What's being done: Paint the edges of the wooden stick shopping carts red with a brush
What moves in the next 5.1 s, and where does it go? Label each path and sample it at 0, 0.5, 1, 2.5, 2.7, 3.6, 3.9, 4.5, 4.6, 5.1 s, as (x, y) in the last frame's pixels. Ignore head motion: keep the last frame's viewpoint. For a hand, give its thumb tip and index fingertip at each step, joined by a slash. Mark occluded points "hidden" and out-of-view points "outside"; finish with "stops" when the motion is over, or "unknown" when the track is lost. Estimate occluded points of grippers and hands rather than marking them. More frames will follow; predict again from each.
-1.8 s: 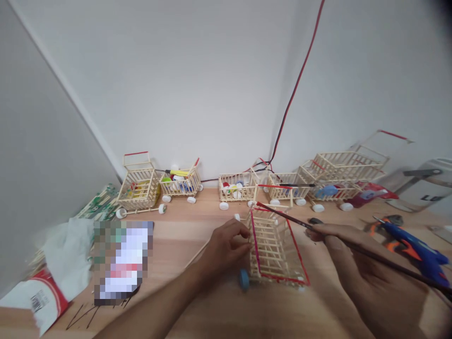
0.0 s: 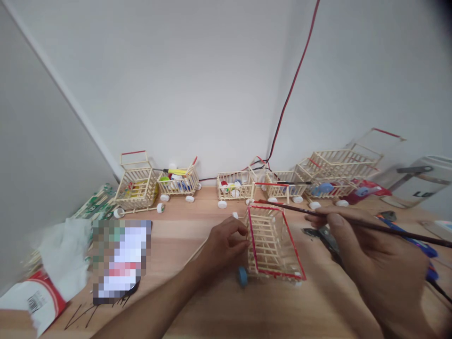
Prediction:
long thin paintbrush: (353, 221) (348, 224) (346, 236) (343, 229) (340, 242) (343, 234) (342, 228) (342, 215) (339, 213) (342, 210)
right hand: (330, 217)/(321, 211) (318, 219)/(315, 206) (316, 227)/(309, 220) (309, 222)/(299, 207) (307, 232)/(295, 219) (315, 228)/(302, 216) (311, 222)/(302, 211) (315, 207)/(305, 201) (313, 207)/(303, 201) (315, 206)/(307, 198)

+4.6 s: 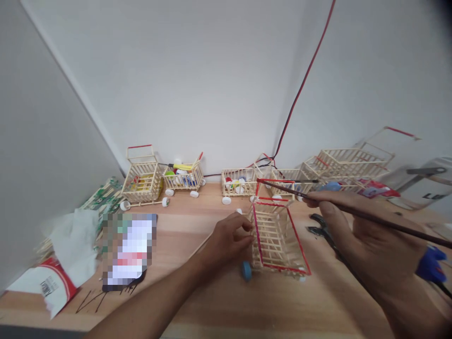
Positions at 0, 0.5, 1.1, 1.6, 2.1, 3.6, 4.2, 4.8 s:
long thin paintbrush: (352, 210) (355, 206) (353, 209) (352, 213) (354, 223) (355, 237) (358, 230) (353, 224)
right hand: (324, 203)/(314, 197) (326, 203)/(318, 194) (328, 204)/(318, 196) (327, 205)/(318, 197) (321, 215)/(312, 206) (319, 227)/(311, 220) (330, 221)/(318, 214) (319, 216)/(310, 202)

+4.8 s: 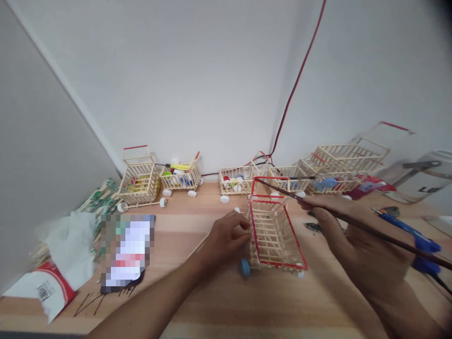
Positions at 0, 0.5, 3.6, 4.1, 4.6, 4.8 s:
long thin paintbrush: (347, 219) (377, 212) (440, 180) outside (441, 199) (414, 206)
right hand: (314, 213)/(304, 199) (372, 215)/(356, 208) (422, 181)/(428, 181) (444, 183)/(443, 183) outside/(438, 197) (399, 202)/(385, 195)

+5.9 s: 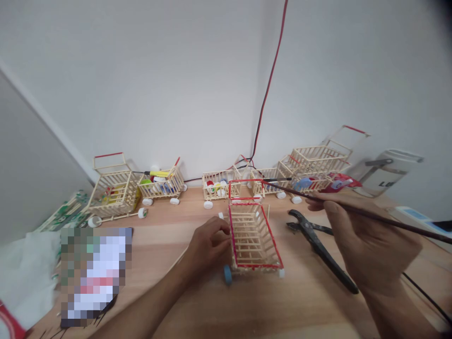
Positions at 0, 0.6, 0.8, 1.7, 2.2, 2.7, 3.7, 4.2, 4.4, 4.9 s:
long thin paintbrush: (355, 210) (352, 219) (352, 228) (355, 238) (354, 243) (352, 248) (352, 236) (354, 239) (354, 236) (354, 228)
right hand: (327, 206)/(319, 195) (323, 213)/(316, 202) (324, 222)/(317, 212) (330, 230)/(320, 220) unknown

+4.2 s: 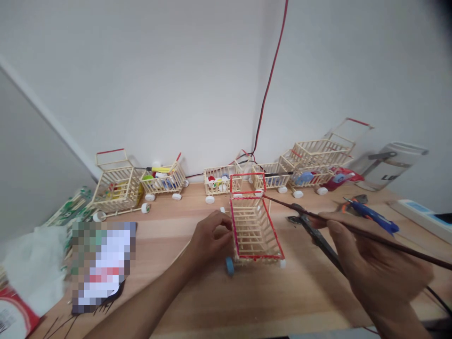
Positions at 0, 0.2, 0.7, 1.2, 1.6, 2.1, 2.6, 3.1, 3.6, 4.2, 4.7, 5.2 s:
long thin paintbrush: (355, 230) (355, 227) (355, 219) (354, 215) (358, 216) (355, 224) (353, 224) (349, 219) (305, 219) (314, 226) (315, 227) (302, 222)
right hand: (330, 222)/(323, 215) (322, 216)/(317, 215) (325, 213)/(317, 211) (329, 210)/(323, 207) (339, 211)/(332, 207) (328, 216)/(320, 214) (323, 215)/(317, 213) (325, 217)/(320, 212) (275, 213)/(269, 208) (279, 216)/(273, 211) stops

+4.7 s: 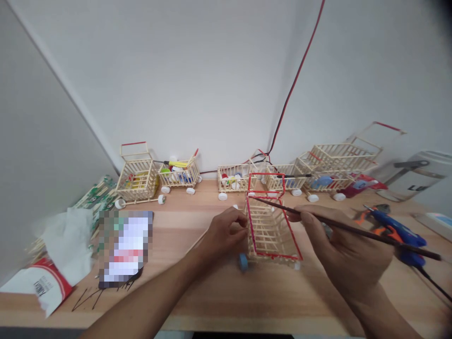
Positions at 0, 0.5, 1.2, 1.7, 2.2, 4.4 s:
long thin paintbrush: (342, 226) (326, 221) (323, 227) (379, 219) outside hidden
left hand: (245, 229)/(249, 227) (244, 230)/(250, 228) (245, 230)/(249, 228) (246, 230)/(251, 227) (245, 226)/(250, 224) (244, 218)/(255, 209)
right hand: (302, 214)/(295, 211) (299, 216)/(292, 209) (295, 222)/(289, 214) (391, 219)/(377, 218) outside/(447, 221) outside

